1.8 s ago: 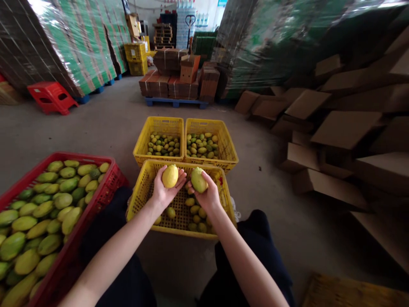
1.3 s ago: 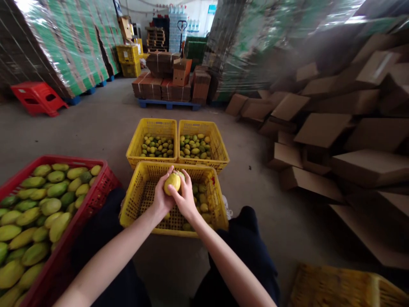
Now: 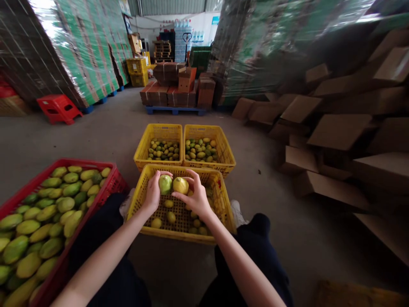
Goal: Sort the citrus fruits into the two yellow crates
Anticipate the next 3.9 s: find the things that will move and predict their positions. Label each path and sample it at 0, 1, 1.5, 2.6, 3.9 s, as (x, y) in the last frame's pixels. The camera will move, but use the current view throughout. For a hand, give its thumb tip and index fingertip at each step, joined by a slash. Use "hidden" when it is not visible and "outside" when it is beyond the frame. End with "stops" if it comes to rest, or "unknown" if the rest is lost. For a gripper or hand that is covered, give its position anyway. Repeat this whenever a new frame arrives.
yellow lemon: (181, 185) (197, 183) (200, 187) hidden hidden
light green lemon: (166, 183) (176, 181) (179, 184) (144, 180) (200, 149)
left hand: (159, 171)/(166, 172) (172, 170)/(177, 161) (175, 173)/(180, 168) (140, 174)/(147, 165) (186, 142)/(187, 144)
right hand: (174, 195)/(183, 172) (203, 173)/(198, 168) (204, 177)/(200, 172) unknown

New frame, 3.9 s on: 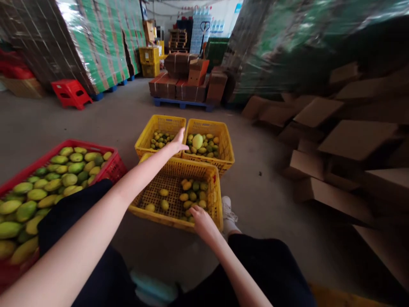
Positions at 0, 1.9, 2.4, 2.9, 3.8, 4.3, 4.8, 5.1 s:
greenish-yellow lemon: (165, 205) (222, 176) (234, 182) (209, 176) (193, 169) (192, 172) (177, 171) (176, 176)
yellow lemon: hidden (187, 185) (187, 186) (180, 173) (163, 154) (167, 158) (165, 169) (168, 170)
left hand: (184, 133)/(186, 135) (182, 196)/(181, 193) (189, 190)/(188, 184) (178, 168)/(181, 175) (168, 160)/(162, 153) (163, 157)/(174, 157) (158, 157)/(177, 166) (168, 161)/(179, 168)
right hand: (200, 223)/(188, 217) (219, 177)/(217, 176) (232, 181)/(231, 173) (209, 173)/(207, 172) (185, 172)/(196, 160) (188, 169)/(194, 166) (176, 172)/(181, 168) (175, 173)/(179, 170)

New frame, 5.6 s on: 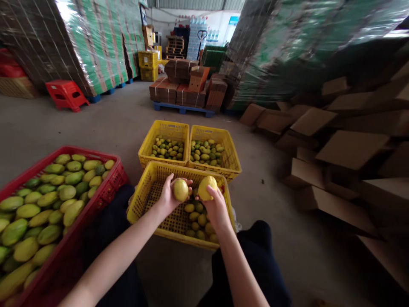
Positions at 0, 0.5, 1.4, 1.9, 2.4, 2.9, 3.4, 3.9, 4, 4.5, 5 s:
greenish-yellow lemon: (181, 189) (178, 194) (178, 189) (177, 187) (175, 188) (175, 184) (178, 185) (176, 186) (174, 185) (175, 183) (174, 181)
yellow lemon: (208, 188) (193, 197) (200, 193) (200, 193) (204, 194) (200, 194) (199, 194) (197, 194) stops
left hand: (174, 175)/(185, 181) (178, 180)/(185, 190) (175, 181)/(180, 180) (174, 175)/(181, 176) (174, 175)/(179, 178) (172, 173)/(179, 176) (178, 173)/(178, 177) (172, 173)/(180, 175) (173, 173)/(177, 175) (173, 174)/(177, 178) (168, 176)/(178, 179)
right hand: (205, 186)/(203, 185) (183, 200)/(190, 189) (203, 186)/(198, 188) (206, 181)/(198, 185) (210, 183)/(203, 186) (204, 185)/(198, 187) (204, 183)/(199, 187) (203, 182)/(195, 183) (201, 184)/(197, 185) (199, 187)/(194, 185) (200, 187)/(192, 189)

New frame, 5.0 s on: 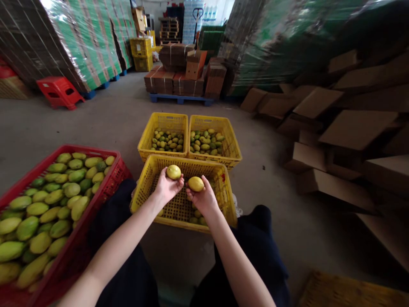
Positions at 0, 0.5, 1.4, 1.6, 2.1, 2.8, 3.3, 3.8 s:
greenish-yellow lemon: (174, 172) (171, 171) (187, 173) (179, 176) (177, 181) (178, 184) (166, 175) (156, 174)
yellow lemon: (196, 183) (196, 184) (205, 176) (204, 183) (203, 188) (203, 188) (183, 203) hidden
left hand: (168, 168)/(178, 170) (166, 165)/(175, 167) (187, 178)/(180, 161) (177, 168)/(184, 161) (175, 172)/(182, 163) (176, 173)/(184, 166) (162, 169)/(168, 161) (150, 168)/(156, 160)
right hand: (200, 177)/(193, 179) (199, 177)/(197, 177) (197, 184)/(211, 170) (206, 178)/(205, 168) (211, 176)/(205, 170) (208, 178)/(204, 170) (182, 193)/(184, 193) unknown

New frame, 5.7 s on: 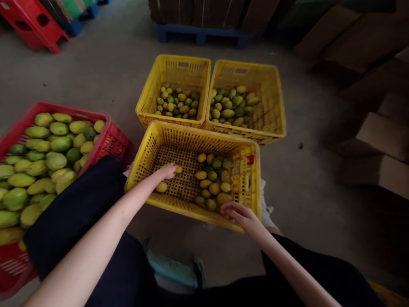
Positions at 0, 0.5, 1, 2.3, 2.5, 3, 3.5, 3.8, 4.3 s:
bright yellow lemon: (178, 170) (169, 174) (150, 182) (136, 191) (136, 191) (32, 193) (54, 191) (90, 149) (167, 180)
oblong green and yellow lemon: hidden hidden hidden hidden hidden (216, 163) (235, 183) (227, 161) (220, 181)
left hand: (178, 161)/(177, 163) (185, 167)/(183, 166) (151, 165)/(157, 165) (136, 178)/(140, 176) (137, 177)/(143, 177) (30, 181)/(39, 173) (54, 181)/(63, 173) (92, 122)/(99, 128) (161, 146)/(182, 163)

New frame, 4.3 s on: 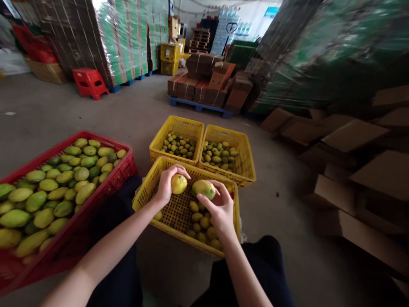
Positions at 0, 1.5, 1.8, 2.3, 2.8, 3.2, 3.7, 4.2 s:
bright yellow lemon: (178, 183) (190, 176) (191, 176) (182, 179) (179, 181) (177, 177) (182, 178) (182, 180)
oblong green and yellow lemon: (204, 189) (210, 183) (211, 181) (211, 192) (207, 193) (205, 194) (206, 196) (208, 192)
left hand: (175, 168)/(185, 177) (195, 186)/(193, 167) (193, 185)/(190, 168) (182, 167)/(187, 171) (177, 170)/(185, 173) (178, 168)/(179, 171) (179, 170)/(186, 169) (179, 167)/(188, 172)
right hand: (197, 193)/(206, 183) (202, 188)/(216, 181) (206, 189)/(217, 181) (217, 181)/(217, 186) (215, 183)/(208, 185) (210, 180)/(209, 187) (216, 182)/(204, 183) (213, 179)/(206, 183)

